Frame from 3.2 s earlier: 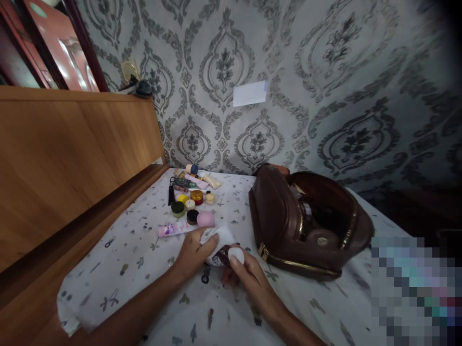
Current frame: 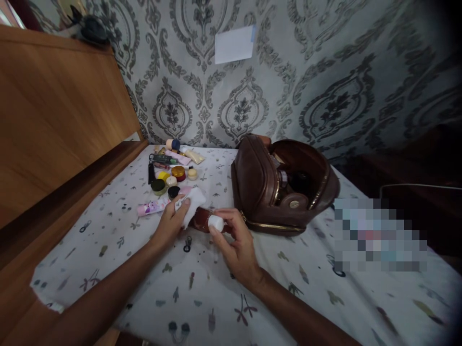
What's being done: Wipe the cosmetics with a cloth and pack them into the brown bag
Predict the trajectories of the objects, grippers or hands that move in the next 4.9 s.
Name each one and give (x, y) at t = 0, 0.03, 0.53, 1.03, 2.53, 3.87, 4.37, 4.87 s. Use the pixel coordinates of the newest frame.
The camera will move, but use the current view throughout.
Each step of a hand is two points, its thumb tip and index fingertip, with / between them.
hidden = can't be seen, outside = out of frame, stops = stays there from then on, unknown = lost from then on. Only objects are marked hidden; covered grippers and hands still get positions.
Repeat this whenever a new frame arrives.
white cloth: (191, 202) (190, 202) (203, 204) hidden (209, 206) (287, 237) (286, 230) (282, 232)
dark red bottle with white cap: (206, 220) (206, 220) (212, 215) (205, 212) (211, 219) (325, 160) (313, 180) (307, 185)
brown leather bag: (282, 186) (282, 186) (282, 186) (282, 186) (282, 186) (282, 186) (281, 178) (277, 176)
left hand: (191, 197)/(191, 198) (191, 197)/(191, 198) (208, 216)/(195, 189) unknown
right hand: (214, 226)/(213, 219) (215, 224)/(214, 216) (214, 219)/(215, 211) (214, 221)/(216, 214) (223, 206)/(224, 219) (350, 151)/(345, 149) (343, 144)/(347, 162) (312, 171)/(323, 172)

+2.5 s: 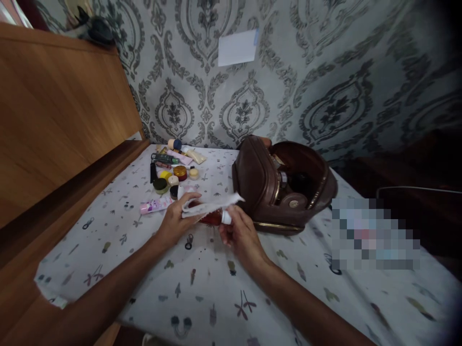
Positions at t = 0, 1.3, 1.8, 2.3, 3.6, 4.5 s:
white cloth: (211, 205) (287, 235) (285, 228) (282, 230) (284, 233) (281, 237)
dark red bottle with white cap: (213, 217) (324, 162) (312, 180) (306, 185) hidden (307, 194)
brown leather bag: (282, 185) (282, 185) (281, 180) (277, 179) (273, 182) (274, 184)
left hand: (203, 211)/(201, 197) (267, 241)/(279, 201) (264, 233)/(306, 216) (256, 237)/(301, 214) (259, 239)/(293, 216) (253, 241)/(291, 222)
right hand: (225, 204)/(225, 217) (347, 153)/(343, 151) (341, 147)/(344, 164) (311, 172)/(321, 173) (303, 192)/(304, 193) (320, 226)/(301, 225)

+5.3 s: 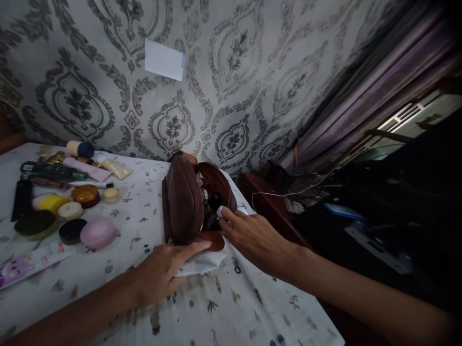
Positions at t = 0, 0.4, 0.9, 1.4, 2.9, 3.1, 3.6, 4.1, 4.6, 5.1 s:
white cloth: (204, 261) (204, 261) (203, 271) (136, 250) (37, 214) (54, 224) (105, 230) (56, 222) outside outside
left hand: (181, 274)/(211, 244) (195, 275)/(213, 242) (177, 289)/(203, 241) (115, 269)/(134, 248) (14, 237)/(26, 216) (38, 244)/(51, 221) (102, 241)/(115, 213) unknown
right hand: (243, 233)/(228, 231) (240, 232)/(228, 229) (238, 224)/(222, 222) (236, 232)/(212, 232) (89, 246)/(101, 226) (86, 249)/(100, 228) (84, 252)/(86, 227) (82, 246)/(89, 220) (96, 232)/(107, 214) (95, 239)/(100, 217)

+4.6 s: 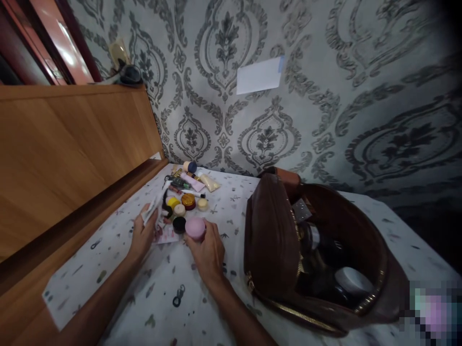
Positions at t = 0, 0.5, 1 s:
white cloth: (154, 206) (147, 213) (166, 213)
left hand: (159, 210)/(160, 207) (149, 213)/(155, 206) (173, 217)/(168, 206)

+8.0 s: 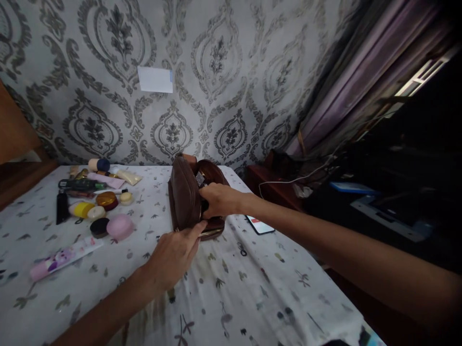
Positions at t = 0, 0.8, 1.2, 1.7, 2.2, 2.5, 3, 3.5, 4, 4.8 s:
left hand: (197, 238)/(205, 224) (199, 239)/(207, 226) (199, 239)/(206, 224) (199, 242)/(207, 229) (202, 241)/(210, 230) (202, 242)/(210, 231) (202, 242)/(209, 231) (200, 242)/(208, 229) (200, 245)/(210, 234) (180, 234)/(201, 224)
right hand: (206, 216)/(204, 203) (207, 221)/(205, 210) (209, 210)/(210, 216) (218, 224)/(216, 226) (210, 220)/(206, 217) (212, 220)/(208, 220) unknown

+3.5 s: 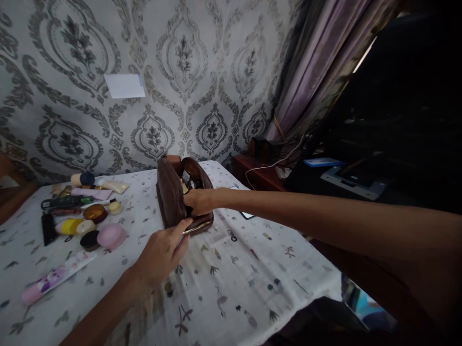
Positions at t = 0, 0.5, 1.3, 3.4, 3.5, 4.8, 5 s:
left hand: (186, 235)/(194, 222) (188, 237)/(197, 226) (169, 232)/(188, 219) (167, 240)/(174, 231) (164, 241)/(170, 233) (83, 227)/(91, 226) (79, 229)/(87, 225)

